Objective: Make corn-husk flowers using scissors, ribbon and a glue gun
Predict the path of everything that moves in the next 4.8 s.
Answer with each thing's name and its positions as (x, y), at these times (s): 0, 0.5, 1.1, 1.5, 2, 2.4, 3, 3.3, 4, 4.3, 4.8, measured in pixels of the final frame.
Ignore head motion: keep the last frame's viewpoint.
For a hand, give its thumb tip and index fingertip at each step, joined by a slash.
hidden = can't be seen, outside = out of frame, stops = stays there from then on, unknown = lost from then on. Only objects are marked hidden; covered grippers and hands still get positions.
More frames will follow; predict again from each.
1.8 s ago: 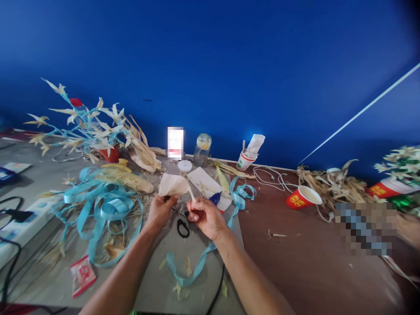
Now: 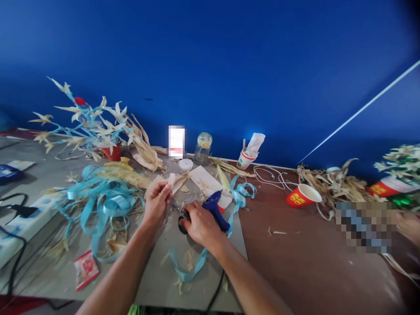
narrow pale corn husk strip: (171, 181) (174, 181) (182, 188) (191, 198) (192, 195) (185, 191) (188, 197) (186, 194) (172, 190) (171, 188) (167, 187)
black-handled scissors: (182, 218) (184, 216) (206, 189) (206, 191) (210, 190) (205, 191) (201, 192) (203, 193) (189, 204) (185, 206) (183, 206)
left hand: (171, 185)/(170, 187) (173, 187)/(172, 187) (179, 191)/(178, 193) (186, 197)/(185, 199) (186, 196)/(188, 199) (180, 190)/(178, 193) (183, 192)/(181, 192) (184, 193)/(181, 186) (172, 187)/(168, 184) stops
right hand: (183, 220)/(185, 213) (188, 223)/(189, 215) (197, 193)/(199, 187) (196, 196)/(201, 186) (200, 193)/(206, 185) (195, 196)/(199, 188) (192, 199)/(197, 186) (194, 198)/(198, 187) (183, 212)/(184, 204) (181, 216)/(182, 208) (180, 216)/(181, 209)

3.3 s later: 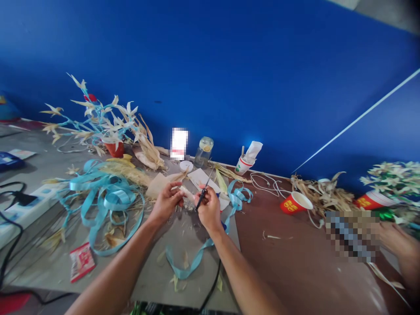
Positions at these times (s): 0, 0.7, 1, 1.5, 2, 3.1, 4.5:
narrow pale corn husk strip: (187, 192) (174, 187) (173, 186) (170, 185) (170, 184) (168, 184) (172, 185)
black-handled scissors: (203, 192) (190, 201) (186, 204) (184, 204) (184, 204) (185, 204) (195, 201)
left hand: (186, 191)/(182, 185) (174, 185)/(171, 181) (174, 184)/(169, 181) (175, 184)/(171, 182) (175, 185)/(171, 181) (173, 184)/(170, 181) (171, 184)/(168, 184)
right hand: (195, 196)/(199, 187) (183, 210)/(184, 202) (181, 214)/(182, 206) (180, 213)/(181, 207) (181, 213)/(181, 207) (180, 213)/(182, 209) (187, 203)/(186, 204)

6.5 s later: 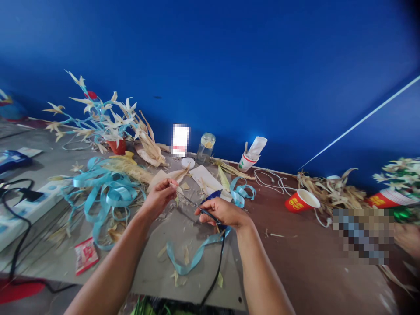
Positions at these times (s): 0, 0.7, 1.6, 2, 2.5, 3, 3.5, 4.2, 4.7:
narrow pale corn husk strip: (177, 187) (177, 187) (175, 184) (185, 189) (182, 186) (188, 189) (192, 192) (183, 185) (182, 183)
black-handled scissors: (199, 207) (200, 209) (204, 207) (200, 192) (201, 192) (203, 190) (204, 192) (203, 192) (190, 201)
left hand: (178, 186)/(176, 185) (179, 187)/(177, 186) (176, 184)/(174, 184) (183, 188)/(181, 188) (180, 187)/(177, 187) (184, 189)/(182, 189) (190, 194)/(187, 193) (181, 187)/(180, 188) (181, 186)/(179, 187)
right hand: (197, 221)/(196, 218) (199, 221)/(198, 219) (204, 216)/(201, 213) (187, 197)/(194, 186) (190, 195)/(196, 190) (193, 195)/(199, 184) (194, 195)/(201, 186) (193, 193)/(196, 188) (181, 204)/(183, 200)

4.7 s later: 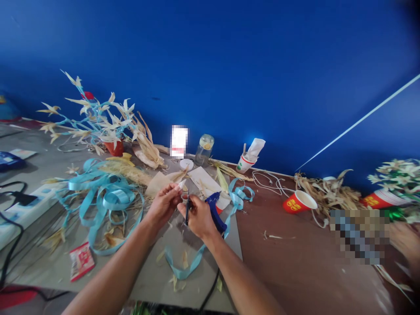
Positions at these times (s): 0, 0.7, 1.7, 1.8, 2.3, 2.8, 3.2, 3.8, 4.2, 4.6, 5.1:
narrow pale corn husk strip: (181, 186) (180, 184) (192, 191) (189, 193) (176, 186) (172, 185) (170, 184) (168, 184) (168, 183) (171, 186) (172, 186)
black-handled scissors: (188, 204) (188, 202) (210, 191) (208, 192) (195, 194) (183, 206) (181, 208) (190, 210) stops
left hand: (179, 188)/(178, 190) (180, 188)/(178, 190) (190, 195)/(191, 198) (190, 196)/(190, 199) (179, 188)/(178, 191) (176, 185)/(174, 187) (175, 185)/(173, 187) (173, 185)/(171, 189) (172, 183)/(169, 188) (174, 184)/(172, 189) (175, 185)/(172, 190)
right hand: (180, 206)/(182, 202) (182, 203)/(185, 198) (202, 192)/(208, 185) (199, 193)/(205, 186) (188, 201)/(191, 192) (180, 211)/(181, 210) (175, 214)/(177, 212) (186, 221)/(188, 219) (190, 224)/(191, 221) stops

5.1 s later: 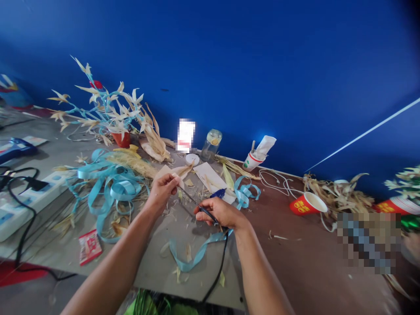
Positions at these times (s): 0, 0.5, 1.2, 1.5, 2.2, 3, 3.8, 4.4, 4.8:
narrow pale corn husk strip: (178, 179) (178, 180) (177, 180) (177, 180) (172, 174) (191, 192) (213, 184) (225, 178) (224, 178)
black-handled scissors: (199, 207) (199, 207) (199, 207) (199, 213) (194, 203) (183, 209) stops
left hand: (181, 178)/(178, 183) (180, 179)/(178, 183) (181, 179)/(177, 183) (179, 177)/(177, 181) (176, 175)/(172, 176) (191, 190)/(188, 190) (184, 182)/(184, 184) (192, 190)/(194, 189) (197, 182)/(195, 187)
right hand: (194, 218)/(196, 217) (195, 216)/(195, 216) (195, 217)/(197, 217) (195, 226)/(197, 222) (188, 211)/(193, 198) (191, 199)/(191, 194) (216, 183)/(217, 185) (231, 178)/(231, 182) (230, 178)/(227, 181)

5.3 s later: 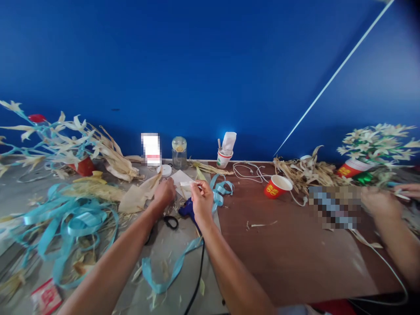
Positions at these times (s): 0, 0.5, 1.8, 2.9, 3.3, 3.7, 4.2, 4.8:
narrow pale corn husk strip: (188, 184) (171, 195) (158, 226) (163, 219) (161, 223) (162, 223) (168, 219) (165, 220)
left hand: (175, 187)/(175, 186) (170, 190)/(167, 191) (163, 214)/(160, 208) (161, 210)/(165, 208) (159, 213)/(161, 215) (159, 215)/(165, 214) (147, 207)/(154, 203) (156, 214)/(164, 213)
right hand: (193, 183)/(192, 185) (176, 195)/(177, 196) (159, 220)/(164, 224) (165, 213)/(168, 215) (162, 216)/(166, 216) (162, 216)/(165, 217) (170, 211)/(172, 214) (166, 213)/(169, 216)

